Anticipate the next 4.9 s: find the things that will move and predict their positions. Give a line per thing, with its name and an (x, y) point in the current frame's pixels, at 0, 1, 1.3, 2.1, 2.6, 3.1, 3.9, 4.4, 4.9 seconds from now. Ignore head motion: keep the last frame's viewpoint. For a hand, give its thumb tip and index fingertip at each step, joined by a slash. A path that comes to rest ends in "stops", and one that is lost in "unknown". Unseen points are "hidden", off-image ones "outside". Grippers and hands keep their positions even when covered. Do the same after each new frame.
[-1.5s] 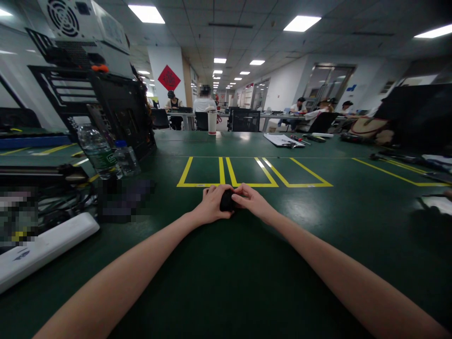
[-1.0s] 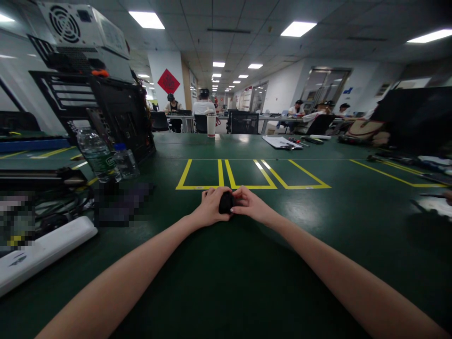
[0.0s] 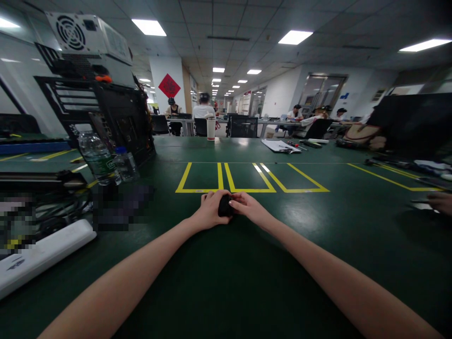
black computer mouse: (225, 205) (225, 205) (225, 205) (225, 205) (225, 204) (224, 203) (222, 203) (146, 251) (32, 311)
black computer mouse: hidden hidden hidden hidden hidden hidden (237, 205) (162, 246) hidden
left hand: (229, 219)/(231, 196) (229, 218)/(231, 196) (229, 218)/(231, 196) (228, 218)/(231, 196) (229, 217)/(230, 195) (229, 216)/(229, 195) (230, 213)/(225, 200) (151, 267)/(160, 232) (54, 316)/(71, 266)
right hand: (230, 202)/(230, 198) (231, 209)/(232, 201) (231, 203)/(232, 198) (231, 210)/(231, 200) (233, 210)/(232, 198) (235, 210)/(231, 197) (234, 212)/(235, 197) (160, 258)/(154, 239) (28, 320)/(64, 283)

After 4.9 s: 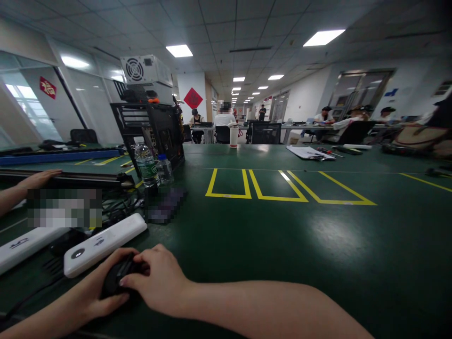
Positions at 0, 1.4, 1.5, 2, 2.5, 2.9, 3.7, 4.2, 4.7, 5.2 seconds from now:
black computer mouse: (117, 278) (261, 223) stops
left hand: (128, 286)/(137, 249) (270, 239)/(272, 212) (269, 241)/(273, 213) (268, 240)/(271, 211) stops
right hand: (119, 283)/(134, 261) (269, 221)/(268, 216) (268, 223)/(267, 215) (269, 227)/(267, 218) stops

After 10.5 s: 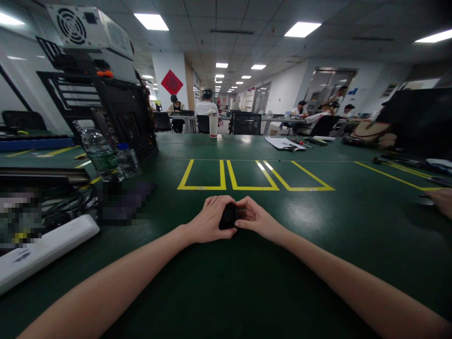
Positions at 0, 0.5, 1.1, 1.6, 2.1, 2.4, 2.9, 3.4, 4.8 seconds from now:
right hand: (238, 225)/(236, 209) (237, 216)/(234, 206) (236, 215)/(235, 207) (237, 216)/(237, 209) (236, 225)/(237, 210) (236, 218)/(236, 207) stops

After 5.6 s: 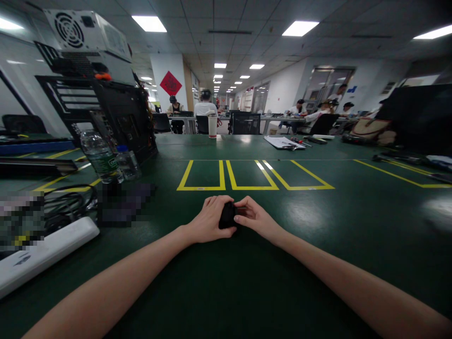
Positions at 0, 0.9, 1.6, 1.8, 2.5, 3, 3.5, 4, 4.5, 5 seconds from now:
left hand: (234, 230)/(237, 203) (234, 230)/(238, 204) (234, 229)/(237, 203) (234, 230)/(238, 204) (234, 229)/(238, 203) (235, 230)/(238, 203) (235, 230)/(238, 203) (235, 230)/(238, 203) (234, 230)/(237, 203) (230, 224)/(227, 200)
right hand: (237, 220)/(237, 209) (236, 221)/(235, 207) (237, 225)/(237, 208) (237, 219)/(236, 208) (236, 221)/(235, 205) (237, 218)/(236, 205) (237, 217)/(236, 206) (238, 217)/(236, 205) (238, 218)/(237, 206) (240, 234)/(239, 205)

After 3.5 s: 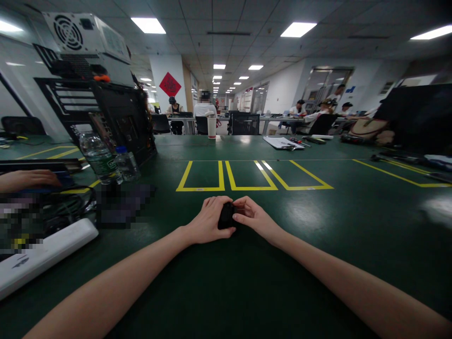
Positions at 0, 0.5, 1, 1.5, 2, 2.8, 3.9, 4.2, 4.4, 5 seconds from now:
black computer mouse: (226, 216) (226, 215) (227, 215) (220, 211) (187, 241) (85, 281) (232, 217) stops
left hand: (233, 231)/(236, 204) (234, 231)/(237, 204) (233, 231)/(236, 203) (229, 225)/(226, 200) (190, 257)/(197, 223) unknown
right hand: (236, 218)/(235, 206) (237, 217)/(235, 205) (237, 219)/(236, 207) (239, 234)/(238, 206) (202, 261)/(200, 224) (83, 296)/(106, 255) (240, 215)/(238, 206) (240, 222)/(238, 208) (240, 216)/(239, 210) (237, 225)/(237, 211)

